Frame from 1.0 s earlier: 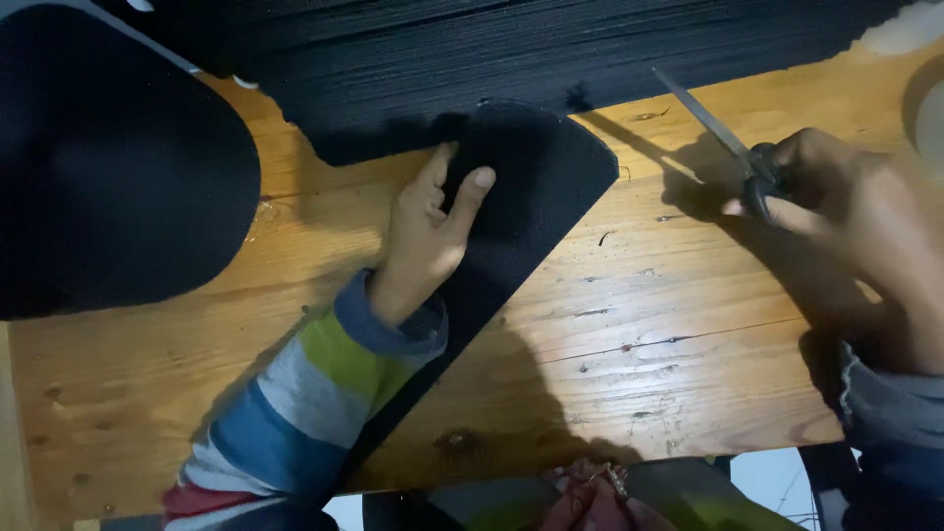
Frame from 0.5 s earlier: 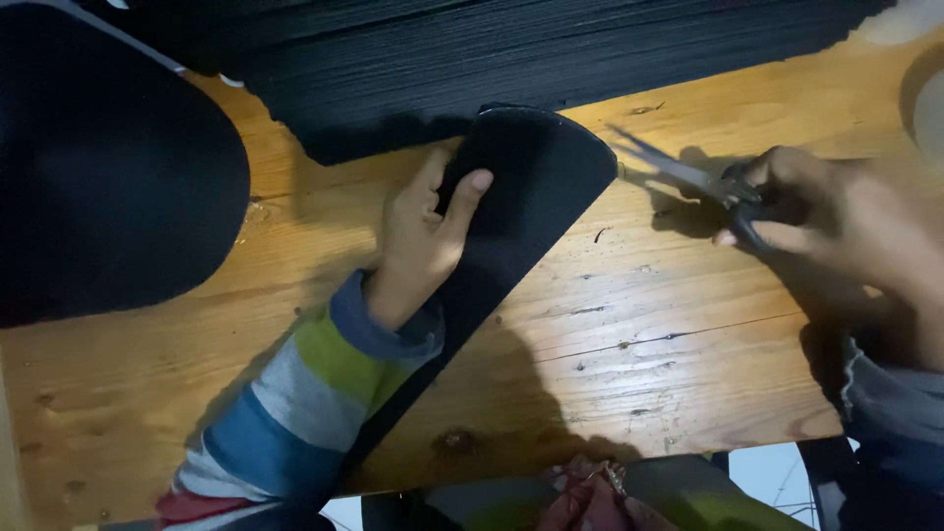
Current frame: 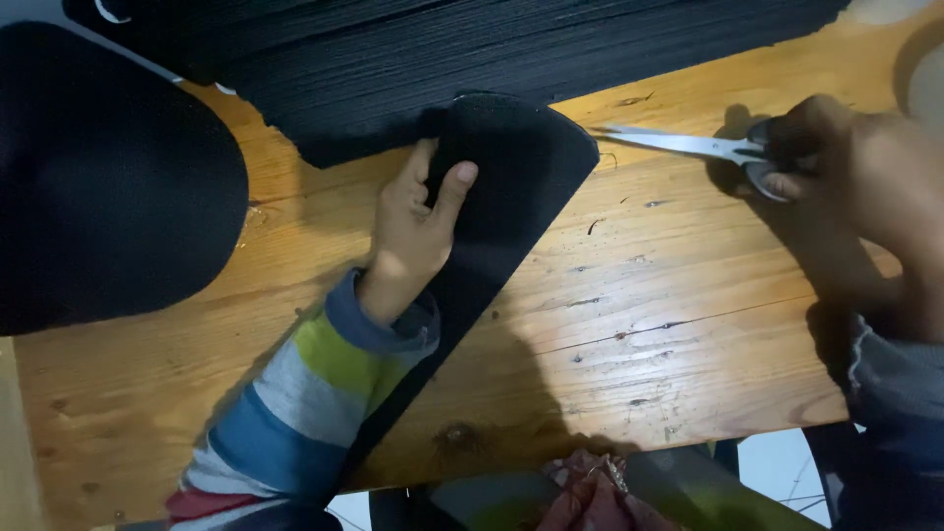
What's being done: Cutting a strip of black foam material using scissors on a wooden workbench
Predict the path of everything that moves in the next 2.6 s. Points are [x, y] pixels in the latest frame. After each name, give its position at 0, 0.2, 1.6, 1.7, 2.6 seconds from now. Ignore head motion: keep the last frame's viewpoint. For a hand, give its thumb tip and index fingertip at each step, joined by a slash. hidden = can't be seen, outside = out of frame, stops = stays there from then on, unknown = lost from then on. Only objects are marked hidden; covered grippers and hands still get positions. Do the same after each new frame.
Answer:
scissors with black handles: [726, 149] [730, 139] [789, 124] stops
left hand: [465, 164]/[458, 129] [466, 164]/[465, 136] [480, 175]/[463, 175] [486, 174]/[468, 168] [492, 177]/[470, 184]
right hand: [746, 186]/[777, 140] [748, 166]/[798, 125] [577, 108]/[552, 80] [545, 115]/[524, 94] [550, 123]/[537, 107]

